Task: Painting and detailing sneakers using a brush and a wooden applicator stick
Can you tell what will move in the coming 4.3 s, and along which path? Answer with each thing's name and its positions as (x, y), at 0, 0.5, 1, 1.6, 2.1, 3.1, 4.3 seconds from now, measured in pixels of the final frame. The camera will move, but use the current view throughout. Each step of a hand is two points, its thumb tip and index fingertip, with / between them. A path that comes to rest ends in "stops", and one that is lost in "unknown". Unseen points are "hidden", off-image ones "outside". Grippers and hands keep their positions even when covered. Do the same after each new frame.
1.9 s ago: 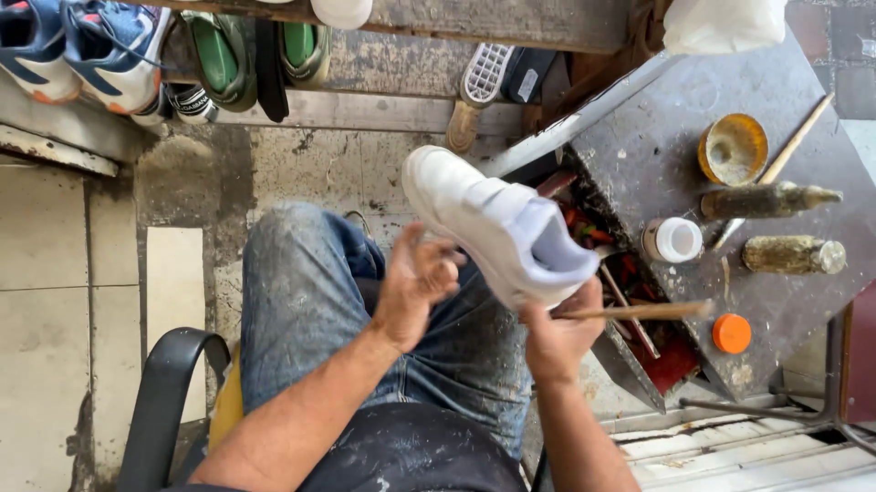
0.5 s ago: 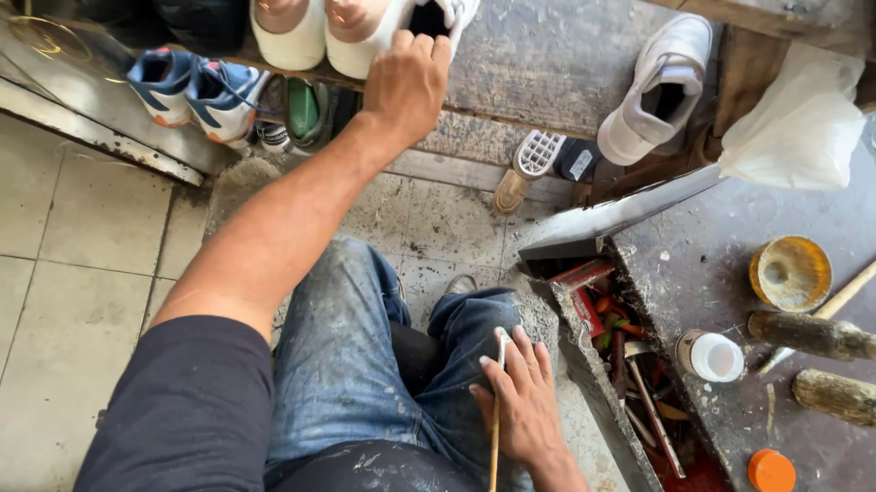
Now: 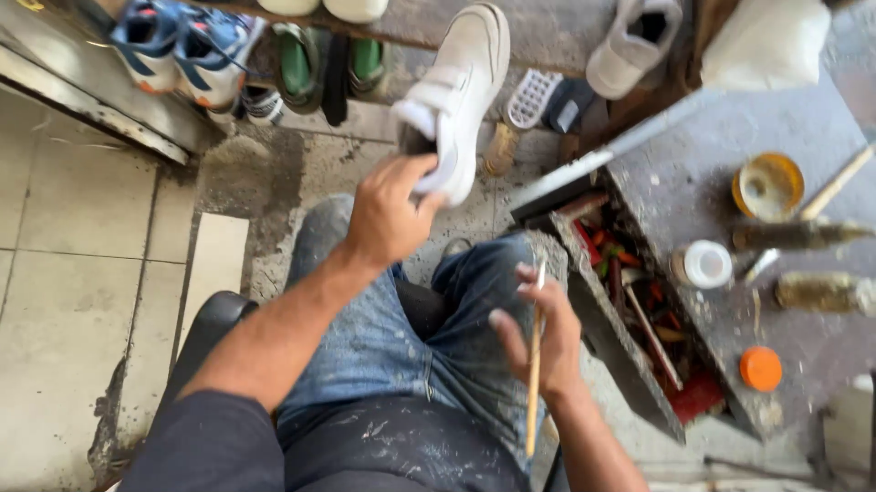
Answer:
white velcro sneaker: (453, 102) (549, 367) (529, 388) (521, 373) (518, 365) (520, 344) (522, 344)
wooden-handled brush: (535, 358) (657, 400) (641, 412) (626, 389) (640, 394) (809, 283) (775, 358)
left hand: (445, 191)/(436, 161) (486, 412)/(493, 400) (578, 365)/(569, 300) (562, 333)/(542, 315) (559, 308)/(530, 309) (558, 287)/(526, 271) (555, 285)/(523, 261)
right hand: (491, 317)/(517, 290) (622, 339)/(637, 336) (604, 364)/(623, 360) (579, 332)/(609, 334) (610, 339)/(628, 336) (748, 270)/(750, 268) (786, 334)/(739, 314)

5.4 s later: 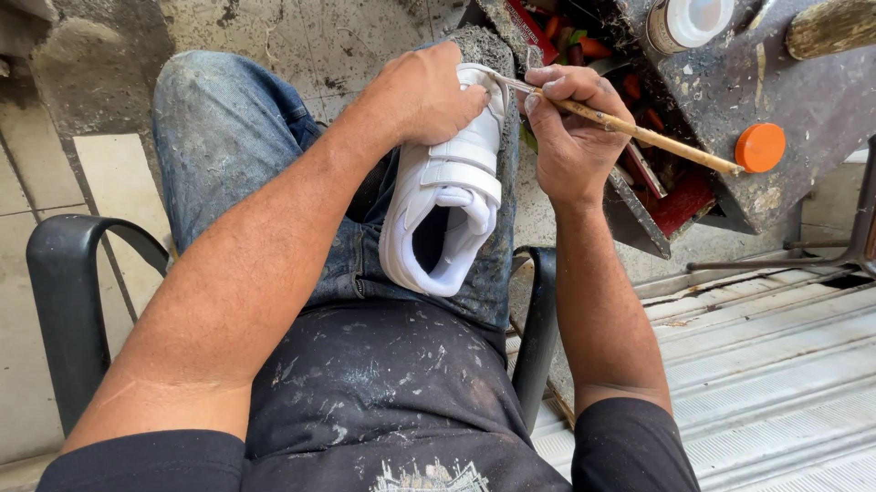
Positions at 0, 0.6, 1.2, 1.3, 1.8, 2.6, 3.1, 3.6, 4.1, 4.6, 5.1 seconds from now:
white velcro sneaker: (446, 178) (447, 178) (448, 178) (447, 178) (447, 178) (447, 207) (448, 236) stops
wooden-handled brush: (616, 124) (613, 122) (611, 130) (616, 127) (612, 132) (616, 63) (573, 102) (567, 106) (552, 108) (575, 110) (532, 100)
left hand: (476, 93)/(450, 82) (479, 92)/(450, 81) (479, 92)/(450, 81) (479, 93)/(450, 82) (480, 94)/(451, 79) (499, 159)/(471, 114) (495, 191)/(478, 150) (498, 199)/(480, 155) (498, 196)/(479, 156) (500, 182)/(470, 158) (500, 182)/(469, 156)
right hand: (530, 93)/(549, 98) (527, 87)/(537, 98) (532, 90)/(541, 101) (533, 89)/(543, 99) (529, 90)/(532, 101) (558, 104)/(534, 99) (525, 151)/(496, 149) (518, 163)/(493, 159) (510, 168)/(493, 163) (514, 160)/(487, 155) (495, 159)/(493, 161)

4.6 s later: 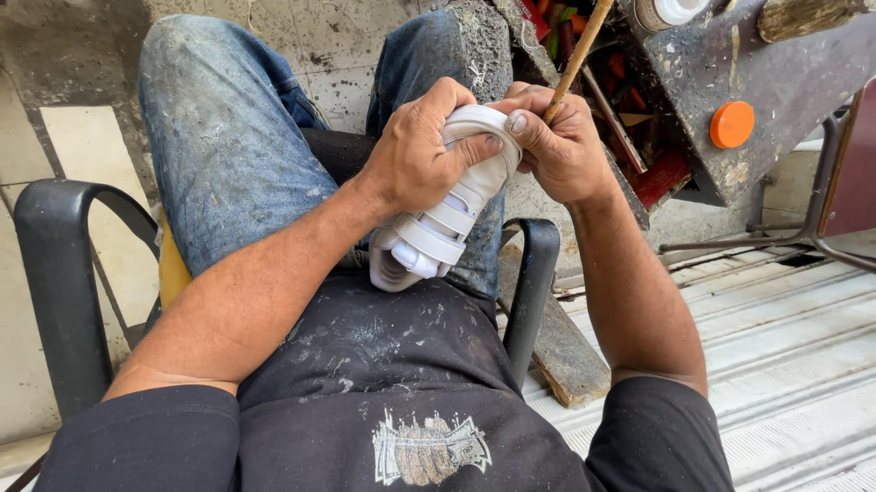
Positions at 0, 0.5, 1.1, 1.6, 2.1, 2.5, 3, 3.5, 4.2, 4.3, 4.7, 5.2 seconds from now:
white velcro sneaker: (443, 200) (443, 200) (438, 172) (437, 174) (438, 174) (435, 178) (426, 175) (446, 161) stops
wooden-handled brush: (571, 71) (529, 62) (665, 148) (568, 163) (560, 172) (759, 136) outside (830, 11) (637, 136) (622, 135) (579, 136) (581, 129)
left hand: (499, 141)/(469, 119) (499, 141)/(468, 117) (474, 103)/(446, 93) (473, 104)/(443, 105) (473, 104)/(438, 102) (473, 107)/(448, 75) (465, 118)/(426, 97) (470, 91)/(432, 74) stops
right hand: (513, 119)/(485, 116) (493, 120)/(490, 124) (580, 112)/(564, 117) (508, 114)/(514, 117) (518, 118)/(518, 125) (661, 80)/(684, 83) outside (761, 6)/outside (564, 98)/(580, 103) (548, 91)/(564, 95) (517, 84)/(530, 91) (514, 78)/(525, 89)

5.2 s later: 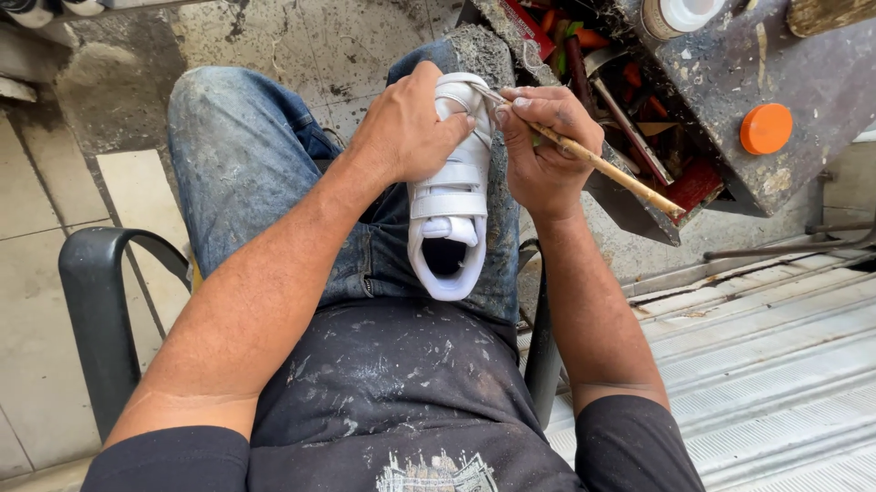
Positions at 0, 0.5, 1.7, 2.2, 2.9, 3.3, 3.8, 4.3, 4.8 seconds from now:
wooden-handled brush: (578, 150) (600, 143) (600, 154) outside (849, 2) (771, 60) (606, 139) (589, 168) (571, 173)
right hand: (504, 105)/(517, 115) (517, 101)/(531, 110) (517, 119)/(528, 135) outside outside (723, 50)/(740, 51) (536, 116)/(549, 119) (521, 127)/(528, 138) (516, 128)/(527, 138)

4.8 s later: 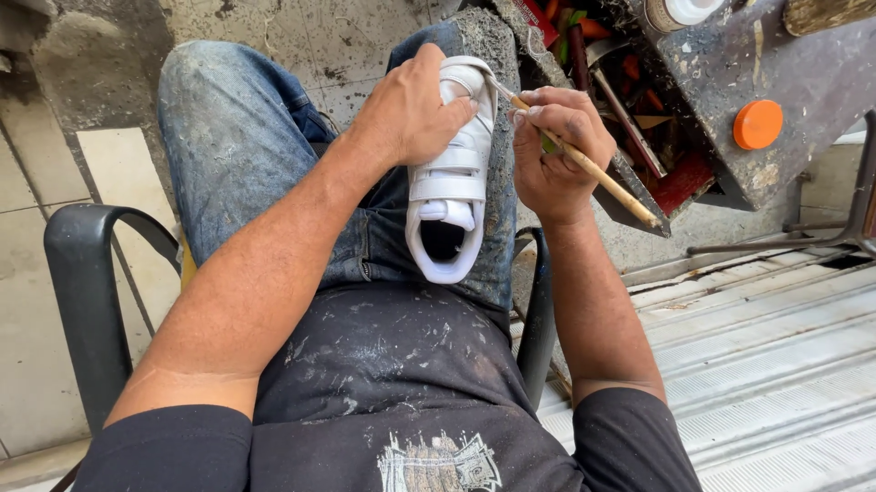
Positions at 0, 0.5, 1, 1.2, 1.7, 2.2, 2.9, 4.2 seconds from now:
white velcro sneaker: (450, 168) (449, 170) (456, 170) (452, 170) (437, 198) (440, 204) (444, 214) (432, 187)
wooden-handled brush: (575, 156) (582, 159) (571, 187) (631, 163) (541, 91) (540, 119) (547, 111) outside
left hand: (469, 101)/(437, 87) (470, 102)/(438, 88) (473, 101)/(441, 85) (474, 102)/(437, 87) (461, 159)/(447, 110) (471, 163)/(461, 101) (482, 153)/(474, 118) (448, 134)/(427, 88)
right hand: (523, 109)/(533, 120) (532, 120)/(535, 131) (533, 149)/(524, 165) (557, 148)/(552, 160) (502, 132)/(480, 131) (504, 143)/(491, 154) (508, 131)/(504, 165) outside

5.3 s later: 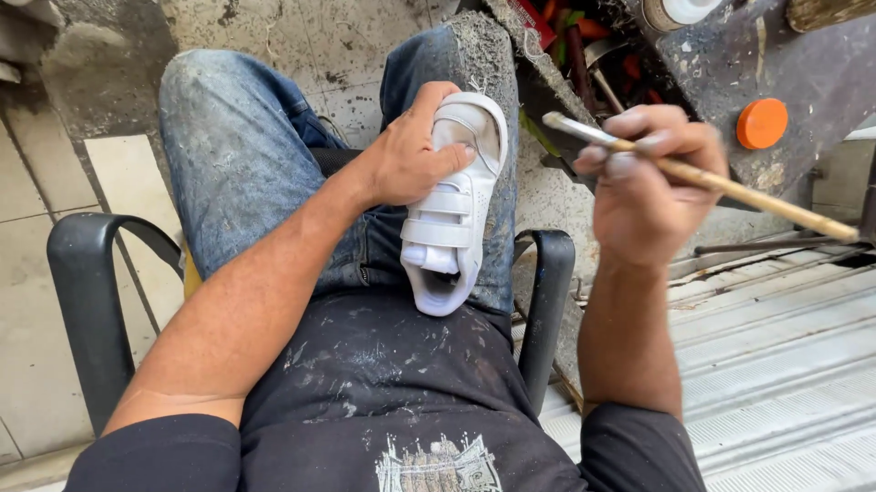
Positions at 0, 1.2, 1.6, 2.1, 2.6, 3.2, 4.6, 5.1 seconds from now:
white velcro sneaker: (453, 202) (457, 203) (460, 204) (463, 204) (461, 204) (461, 204) (442, 226) (449, 244)
wooden-handled brush: (698, 176) (578, 222) (577, 221) (579, 232) (592, 215) (591, 220) (551, 137) (572, 136)
left hand: (466, 152)/(459, 98) (472, 155)/(458, 110) (475, 152)/(457, 114) (477, 151)/(455, 117) (476, 152)/(452, 119) (477, 150)/(453, 121) (463, 175)/(438, 138) (491, 193)/(483, 146)
right hand: (616, 158)/(649, 151) (529, 169)/(530, 181) (531, 166)/(525, 179) (536, 192)/(526, 201) (532, 168)/(529, 178) (535, 178)/(530, 190) (500, 156)/(482, 170) (526, 159)/(509, 188)

